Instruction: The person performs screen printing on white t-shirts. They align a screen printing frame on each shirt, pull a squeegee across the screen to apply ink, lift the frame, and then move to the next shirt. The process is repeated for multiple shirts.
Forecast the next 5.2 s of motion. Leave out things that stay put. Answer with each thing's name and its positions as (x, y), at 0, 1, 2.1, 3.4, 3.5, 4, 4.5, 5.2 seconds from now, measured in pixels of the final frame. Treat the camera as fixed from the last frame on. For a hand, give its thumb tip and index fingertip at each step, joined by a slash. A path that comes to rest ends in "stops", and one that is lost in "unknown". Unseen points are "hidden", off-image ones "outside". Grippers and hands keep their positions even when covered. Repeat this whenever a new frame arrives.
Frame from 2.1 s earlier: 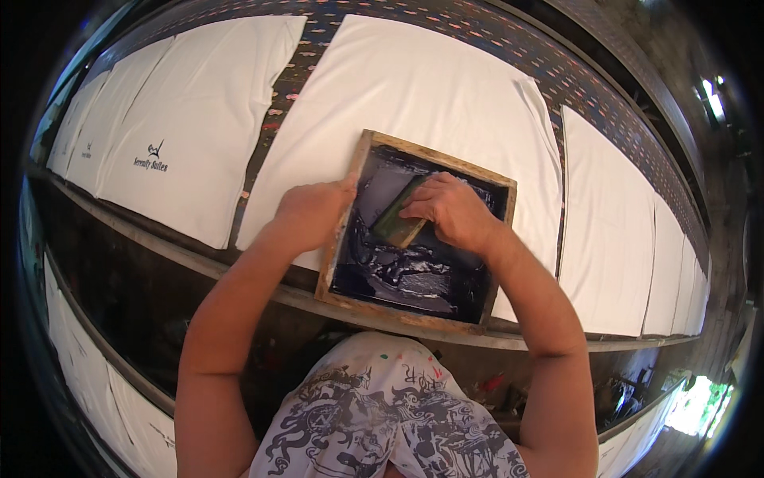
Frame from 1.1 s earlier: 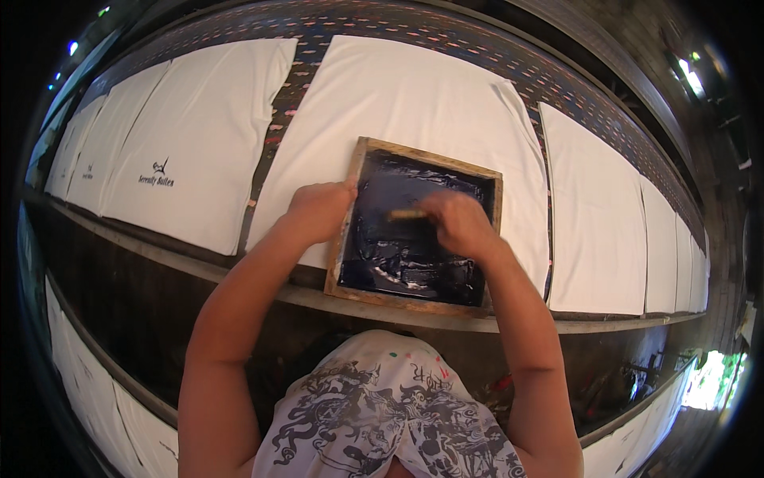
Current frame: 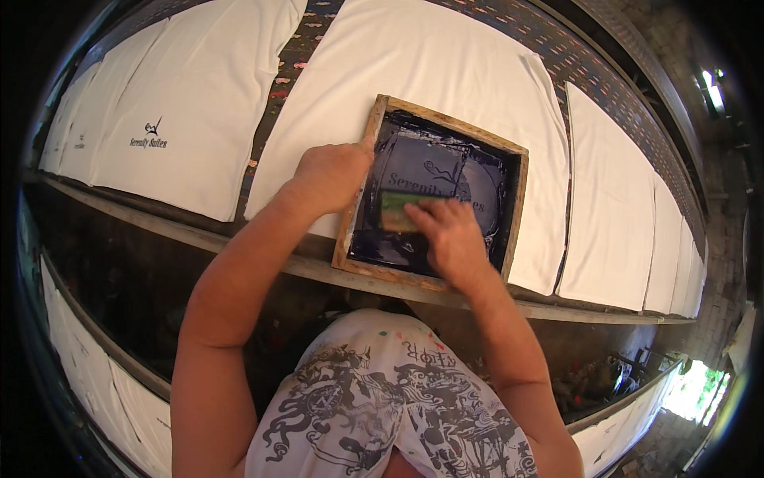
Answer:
green wooden squeegee: (413, 213) (427, 182) (461, 238) (466, 235) (467, 234) (461, 247) (431, 158) (414, 224)
left hand: (351, 185)/(364, 148) (338, 184)/(355, 160) (378, 174)/(378, 170) (389, 171)/(391, 164) (387, 172)/(387, 165) (377, 185)/(380, 180) (353, 176)/(364, 142) (356, 176)/(364, 154)
right hand: (439, 235)/(412, 207) (452, 180)/(428, 178) (481, 256)/(471, 239) (476, 249)/(464, 229) (481, 245)/(470, 228) (482, 254)/(466, 238) (455, 168)/(434, 152) (443, 240)/(420, 219)

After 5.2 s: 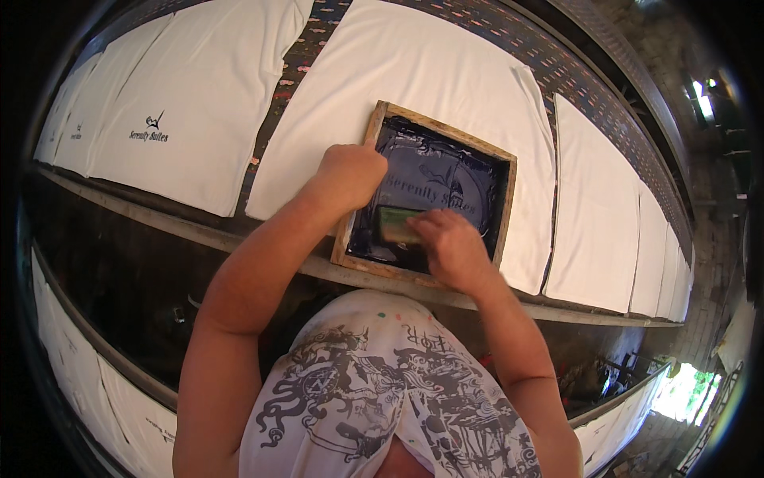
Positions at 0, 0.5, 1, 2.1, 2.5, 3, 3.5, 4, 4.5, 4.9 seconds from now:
green wooden squeegee: (408, 226) (428, 150) (439, 192) (412, 191) (411, 200) (402, 182) (454, 222) (438, 258) (438, 264) (444, 264)
left hand: (355, 178)/(363, 158) (353, 179)/(366, 144) (346, 170)/(354, 148) (351, 176)/(364, 148) (353, 173)/(364, 147) (344, 176)/(357, 150) (342, 170)/(351, 149) (345, 187)/(351, 167) (335, 184)/(355, 145) (338, 160)/(357, 137)
right hand: (436, 242)/(415, 222) (456, 163)/(436, 146) (459, 198)/(438, 191) (437, 209)/(413, 182) (439, 211)/(422, 194) (432, 189)/(409, 175) (476, 237)/(456, 220) (449, 280)/(441, 251) (428, 292)/(434, 268) (489, 353)/(494, 350)

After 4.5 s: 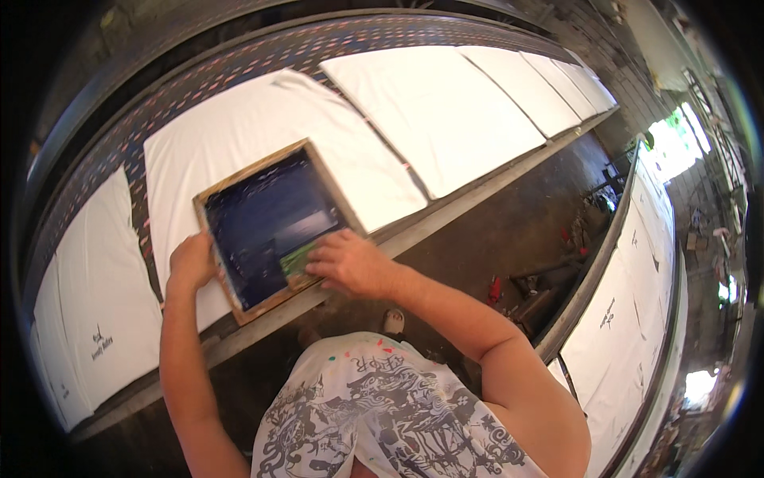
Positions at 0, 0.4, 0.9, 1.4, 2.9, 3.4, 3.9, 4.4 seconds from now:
white cloth: (432, 110) (432, 110) (432, 110) (432, 110) (438, 118) (427, 72) (419, 108) (423, 114)
left hand: (216, 277)/(206, 241) (197, 260)/(194, 235) (410, 210)/(408, 203) (450, 167)/(447, 160) (424, 184)/(413, 188) (379, 72)/(364, 74) (384, 157)/(378, 161) (395, 172)/(388, 177)
right hand: (326, 287)/(310, 268) (441, 283)/(441, 278) (509, 249)/(513, 245) (520, 206)/(516, 198) (530, 133)/(523, 133) (533, 68)/(526, 65) (508, 117)/(503, 120) (517, 128)/(513, 130)

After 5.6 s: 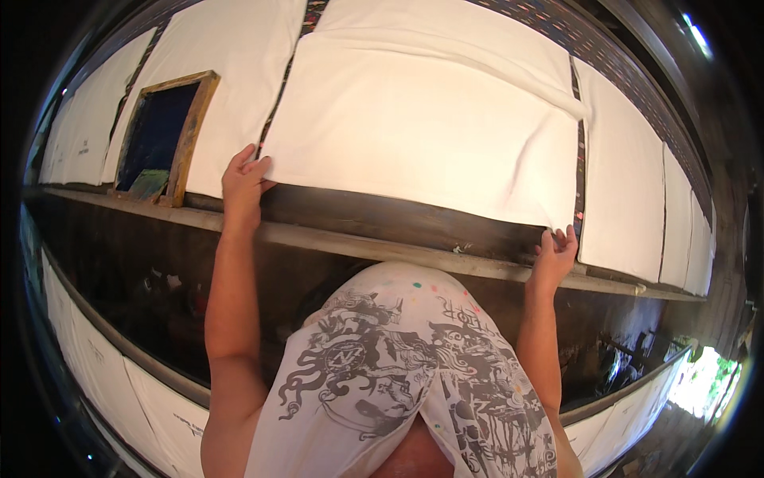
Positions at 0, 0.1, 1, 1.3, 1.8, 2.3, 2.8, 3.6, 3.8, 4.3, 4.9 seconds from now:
white cloth: (427, 105) (424, 105) (434, 102) (450, 103) (446, 103) (451, 115) (442, 119) (443, 124) (448, 119) (450, 122) (432, 92)
left hand: (268, 159)/(256, 146) (274, 161)/(261, 143) (270, 162)/(263, 142) (276, 162)/(278, 158) (255, 153)/(258, 152) (255, 164)/(248, 159) (263, 169)/(248, 147) (389, 179)/(388, 139) (418, 179)/(421, 138) (499, 213)/(501, 169) (434, 159)/(431, 118)
right hand: (549, 233)/(562, 223) (530, 233)/(538, 219) (523, 223)/(514, 198) (555, 218)/(568, 208) (562, 197)/(564, 187) (573, 226)/(578, 214) (570, 233)/(575, 205) (569, 244)/(571, 219) (567, 245)/(569, 221) (566, 246)/(570, 226) (475, 177)/(500, 145)

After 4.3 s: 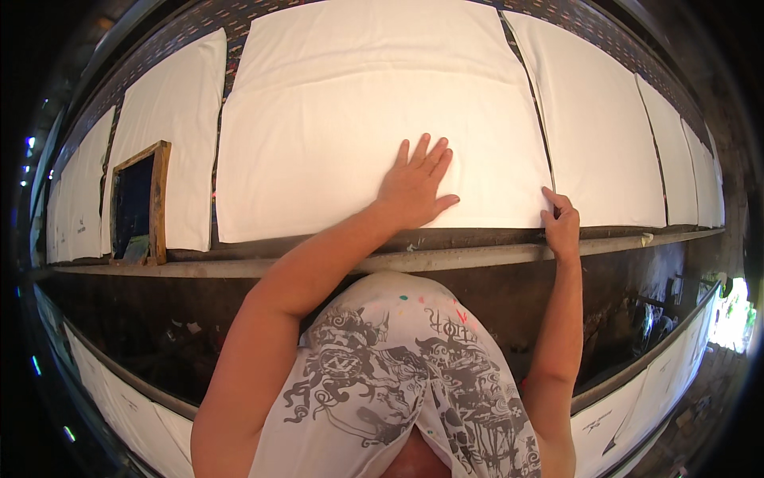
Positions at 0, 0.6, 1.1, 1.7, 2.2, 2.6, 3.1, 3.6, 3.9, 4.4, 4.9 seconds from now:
green wooden squeegee: (136, 249) (136, 249) (136, 249) (136, 249) (136, 249) (136, 249) (136, 249) (136, 249) (136, 249) (138, 246) (134, 201)
white cloth: (382, 119) (357, 96) stops
left hand: (453, 197)/(445, 150) (372, 162)/(360, 122) (330, 148)/(311, 114) (342, 144)/(317, 118) (287, 172)/(286, 155) (115, 383)/(110, 379) (80, 416)/(82, 416) (66, 260)/(66, 256) (109, 218)/(108, 211) (123, 202)/(124, 194) (124, 202)/(124, 194)
right hand: (545, 213)/(545, 190) (419, 167)/(436, 127) (451, 152)/(470, 116) (458, 144)/(472, 111) (454, 131)/(466, 109) (345, 175)/(342, 143) (295, 155)/(275, 141) (237, 166)/(215, 159) (178, 221)/(163, 217) (154, 264)/(140, 248) (139, 195)/(133, 193)

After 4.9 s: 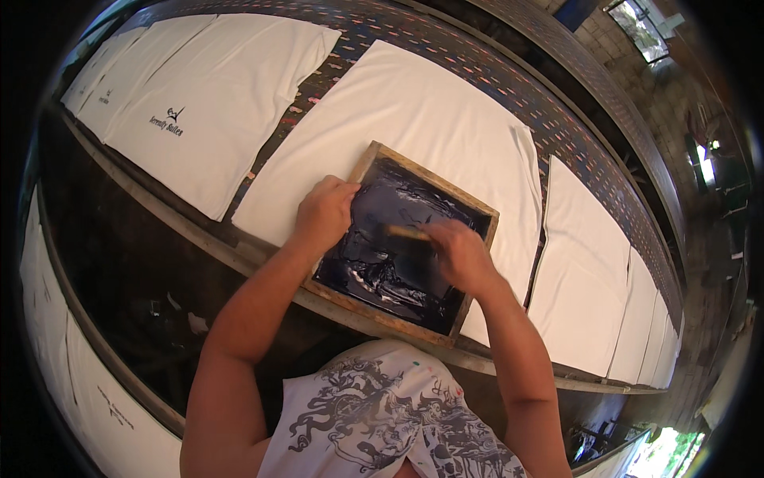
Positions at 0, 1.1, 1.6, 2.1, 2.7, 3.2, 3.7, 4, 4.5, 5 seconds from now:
wooden screen printing frame: (403, 244) (400, 246) (399, 247) (402, 249) (399, 243) (398, 244) (415, 237) (431, 261) (491, 332) (508, 318)
green wooden squeegee: (413, 234) (415, 211) (399, 231) (419, 283) (400, 306) (401, 306) (423, 314) (428, 328) (475, 372) (494, 363)
left hand: (346, 195)/(355, 186) (344, 197)/(354, 187) (339, 197)/(349, 187) (335, 196)/(347, 186) (339, 193)/(348, 181) (321, 229)/(335, 202) (313, 228)/(323, 207) (284, 264)/(286, 240) (358, 347)/(362, 330) (394, 315)/(402, 296)
right hand: (443, 244)/(423, 227) (445, 228)/(425, 208) (432, 235)/(409, 226) (436, 302)/(425, 280) (399, 339)/(404, 311) (445, 326)/(462, 297) (463, 343)/(478, 306) (479, 363)/(497, 319) (514, 393)/(534, 362) (531, 386)/(547, 354)

